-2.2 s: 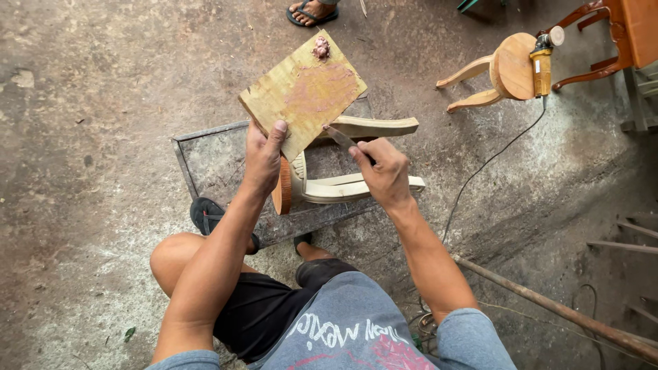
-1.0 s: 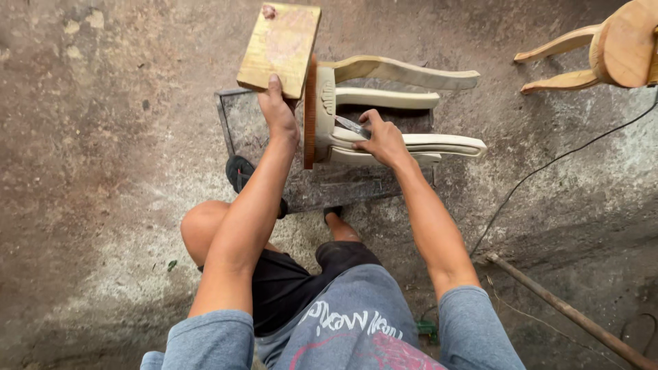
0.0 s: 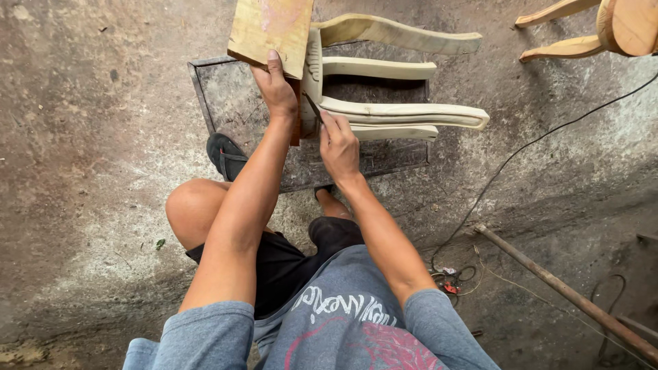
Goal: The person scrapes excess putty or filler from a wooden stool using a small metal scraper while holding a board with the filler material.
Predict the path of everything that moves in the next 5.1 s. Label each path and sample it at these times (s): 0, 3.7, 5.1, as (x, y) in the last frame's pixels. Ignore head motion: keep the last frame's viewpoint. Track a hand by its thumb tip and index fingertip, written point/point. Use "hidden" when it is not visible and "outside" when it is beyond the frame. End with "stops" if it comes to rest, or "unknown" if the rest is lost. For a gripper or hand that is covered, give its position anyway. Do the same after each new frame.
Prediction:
wooden board with filler: (271, 29) hidden (277, 50)
small metal scraper: (317, 111) (329, 136) (314, 117)
right hand: (324, 126)/(323, 110) (326, 144)/(325, 128) (326, 128)/(322, 118)

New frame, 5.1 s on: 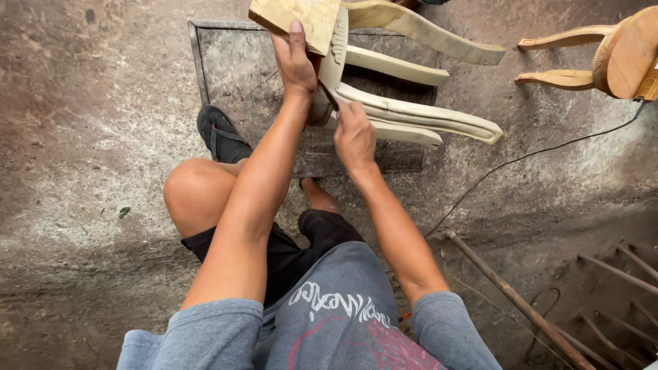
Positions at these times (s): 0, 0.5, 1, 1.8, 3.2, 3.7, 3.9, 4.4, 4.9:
wooden board with filler: (300, 16) (316, 25) (316, 39) outside (296, 3) (301, 17) (311, 21) (314, 23) (309, 15)
small metal scraper: (331, 99) (330, 103) (342, 119) (365, 125) (319, 111) (326, 100) (317, 101) (322, 98) (318, 88)
left hand: (295, 27)/(286, 7) (296, 21)/(290, 2) (295, 23)/(294, 19) (288, 33)/(283, 20) (296, 2)/outside (293, 3)/outside outside outside outside
right hand: (342, 112)/(339, 101) (340, 117)/(339, 105) (349, 134)/(350, 123) (369, 127)/(367, 119) (315, 128)/(313, 108) (324, 122)/(324, 108) (316, 122)/(314, 105) (321, 126)/(321, 107) (320, 107)/(317, 87)

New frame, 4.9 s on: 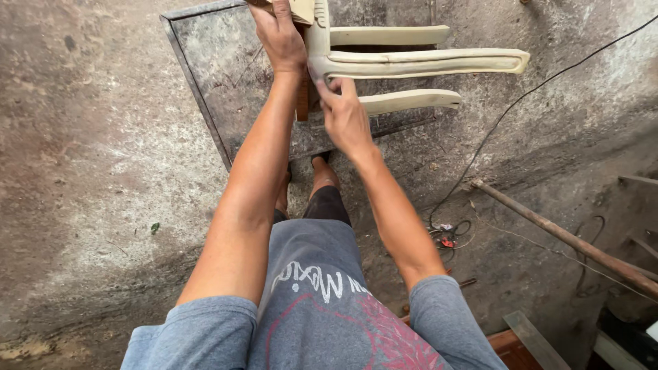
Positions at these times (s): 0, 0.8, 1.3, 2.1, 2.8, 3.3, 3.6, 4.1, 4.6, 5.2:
wooden board with filler: (295, 9) outside outside outside (288, 35) outside (334, 14) (340, 6) outside outside
small metal scraper: (319, 82) (328, 78) (340, 96) (392, 139) (414, 98) (421, 75) (426, 61) (395, 69) (408, 14) (403, 10)
round stool with pale carved legs: (378, 53) (377, 44) (389, 39) outside (457, 43) stops
left hand: outside outside (292, 14)/outside (284, 10)/outside (289, 79)/(279, 56) (302, 63)/(289, 27) (306, 76)/(293, 33) (304, 64)/(310, 36) (293, 69)/(292, 32) (290, 61)/(299, 27)
right hand: (324, 101)/(317, 81) (345, 95)/(340, 82) (344, 104)/(340, 92) (402, 156)/(421, 114) (427, 118)/(425, 98) (423, 93)/(424, 78) (432, 76)/(441, 60) (408, 73)/(411, 64) (416, 48)/(419, 28) (415, 47)/(424, 8)

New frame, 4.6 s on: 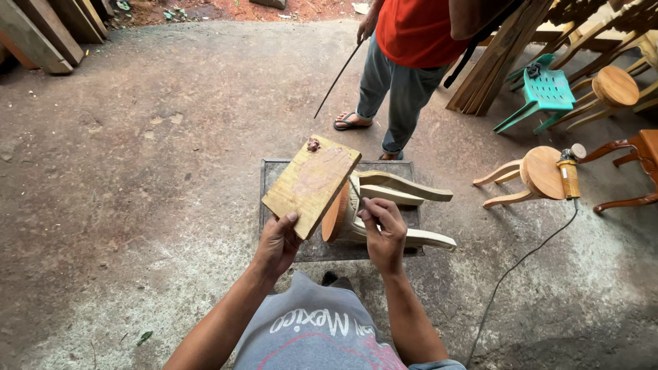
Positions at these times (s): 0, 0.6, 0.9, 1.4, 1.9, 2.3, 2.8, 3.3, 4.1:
wooden board with filler: (311, 185) (322, 191) (319, 192) (316, 187) (320, 189) (320, 197) (297, 197) (321, 208) (318, 197)
small metal scraper: (358, 195) (355, 193) (362, 207) (374, 215) (373, 217) (340, 201) (346, 248) (350, 231) (358, 235)
left hand: (293, 214)/(299, 202) (293, 213)/(303, 202) (295, 217)/(299, 201) (300, 213)/(302, 200) (298, 217)/(303, 205) (296, 222)/(303, 209) (282, 223)/(287, 212) (301, 230)/(305, 219) (297, 228)/(293, 207)
right hand: (363, 213)/(363, 202) (363, 213)/(365, 193) (363, 225)/(364, 208) (377, 235)/(379, 220) (374, 235)/(375, 219) (350, 222)/(350, 210) (357, 265)/(349, 251) (357, 242)/(360, 250) (367, 250)/(370, 238)

